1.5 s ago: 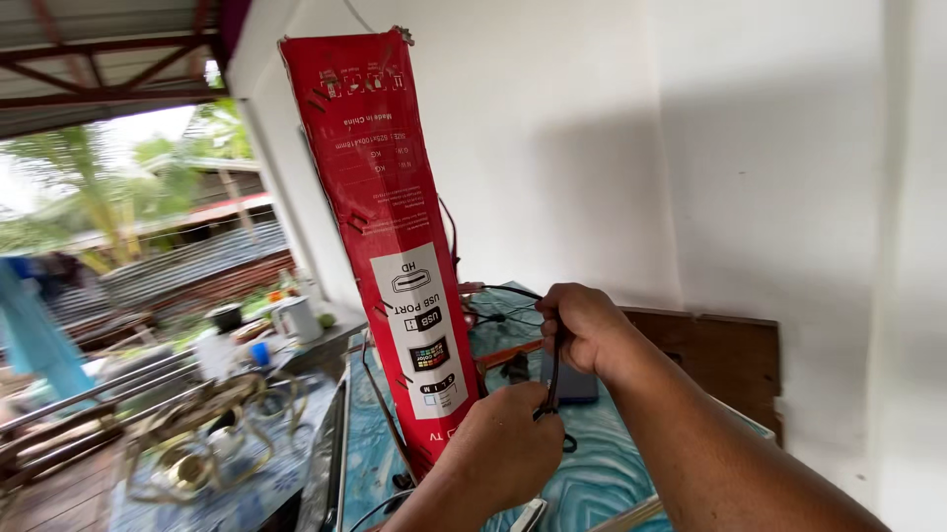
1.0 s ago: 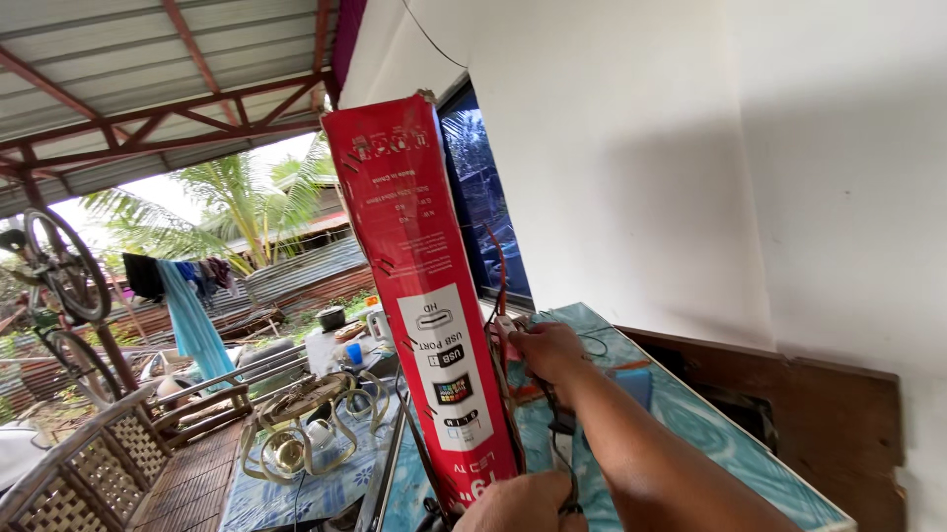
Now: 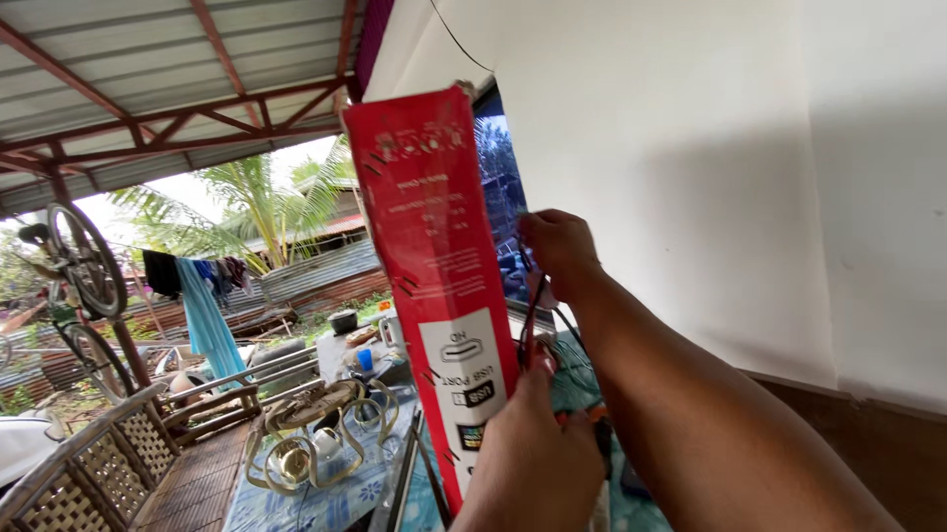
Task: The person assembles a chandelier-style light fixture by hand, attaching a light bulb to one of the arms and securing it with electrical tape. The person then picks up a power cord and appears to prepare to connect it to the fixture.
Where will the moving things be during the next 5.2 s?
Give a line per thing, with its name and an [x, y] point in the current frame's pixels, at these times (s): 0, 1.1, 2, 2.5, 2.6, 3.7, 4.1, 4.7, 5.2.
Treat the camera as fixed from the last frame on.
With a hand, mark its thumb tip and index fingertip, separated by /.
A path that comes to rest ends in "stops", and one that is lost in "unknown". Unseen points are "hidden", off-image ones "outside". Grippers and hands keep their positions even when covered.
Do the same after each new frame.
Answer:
black power cord with white switch: [533, 318] [580, 437] outside [47, 509] [83, 488] [177, 425] [202, 374] [279, 405] [282, 401]
left hand: [575, 423]/[546, 375] [554, 378]/[523, 344] outside outside/[138, 505] outside/[155, 495] [226, 424]/[239, 410] [262, 438]/[268, 435] [296, 393]/[301, 395] [299, 395]/[311, 396]
right hand: [526, 225]/[522, 233] [606, 356]/[574, 343] outside [109, 506]/[159, 459] [139, 495]/[182, 464] [253, 431]/[265, 427] [276, 374]/[291, 371] [325, 449]/[340, 448] [318, 438]/[326, 442]

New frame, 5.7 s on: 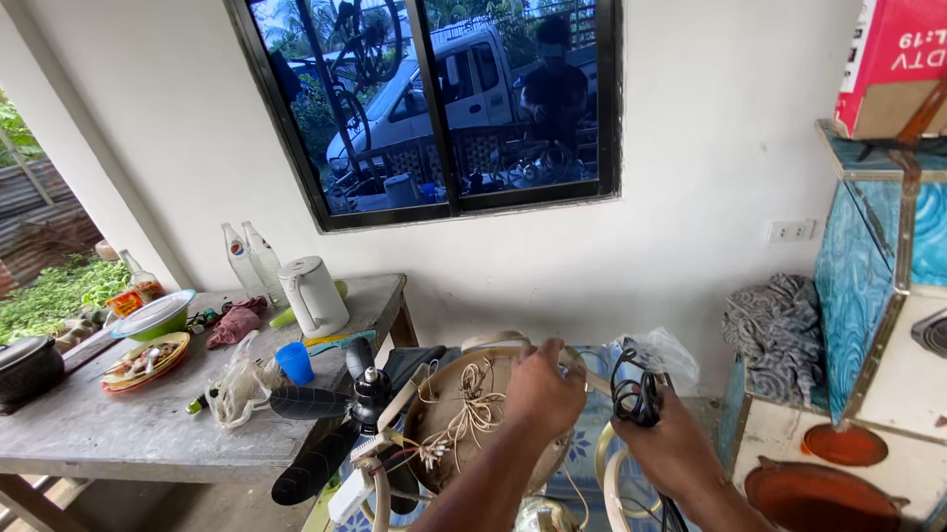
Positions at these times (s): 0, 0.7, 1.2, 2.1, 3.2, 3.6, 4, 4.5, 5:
black power cord with white switch: [639, 396] [622, 372] [647, 387] outside outside stops
white LED driver box: [349, 495] [349, 495] hidden hidden hidden [332, 505] [359, 503] [395, 480] [370, 497]
left hand: [581, 372]/[559, 344] [556, 377]/[541, 350] [510, 361]/[513, 338] [454, 387]/[464, 362] outside/[403, 495] [370, 476]/[396, 453] [412, 476]/[429, 459] [446, 477]/[467, 462] [434, 457]/[451, 449]
right hand: [617, 415]/[634, 401] [624, 404]/[643, 393] [673, 420]/[707, 417] outside [443, 507]/[472, 474] [455, 504]/[491, 484] [429, 508]/[466, 508] [479, 493]/[495, 494] [460, 514]/[494, 506]

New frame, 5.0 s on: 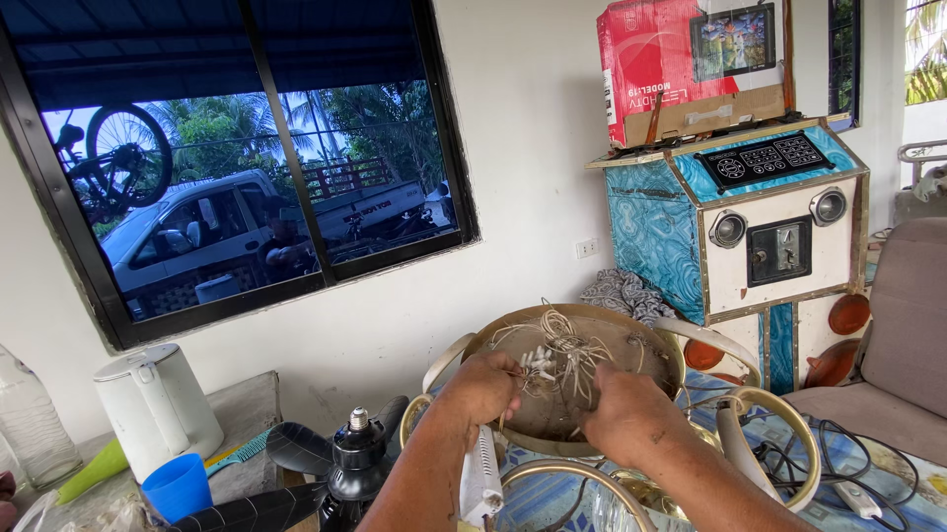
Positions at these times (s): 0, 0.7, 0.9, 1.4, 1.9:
white LED driver box: [479, 476] [480, 504] [462, 471] [498, 388] [574, 377]
left hand: [520, 395]/[528, 383] [514, 456]/[490, 404] [493, 425]/[494, 417] [482, 347]/[513, 348] [537, 336]/[550, 336]
right hand: [579, 420]/[598, 399] [557, 386]/[561, 361] [559, 384]/[569, 360] [541, 384]/[529, 387] [564, 368]/[549, 368]

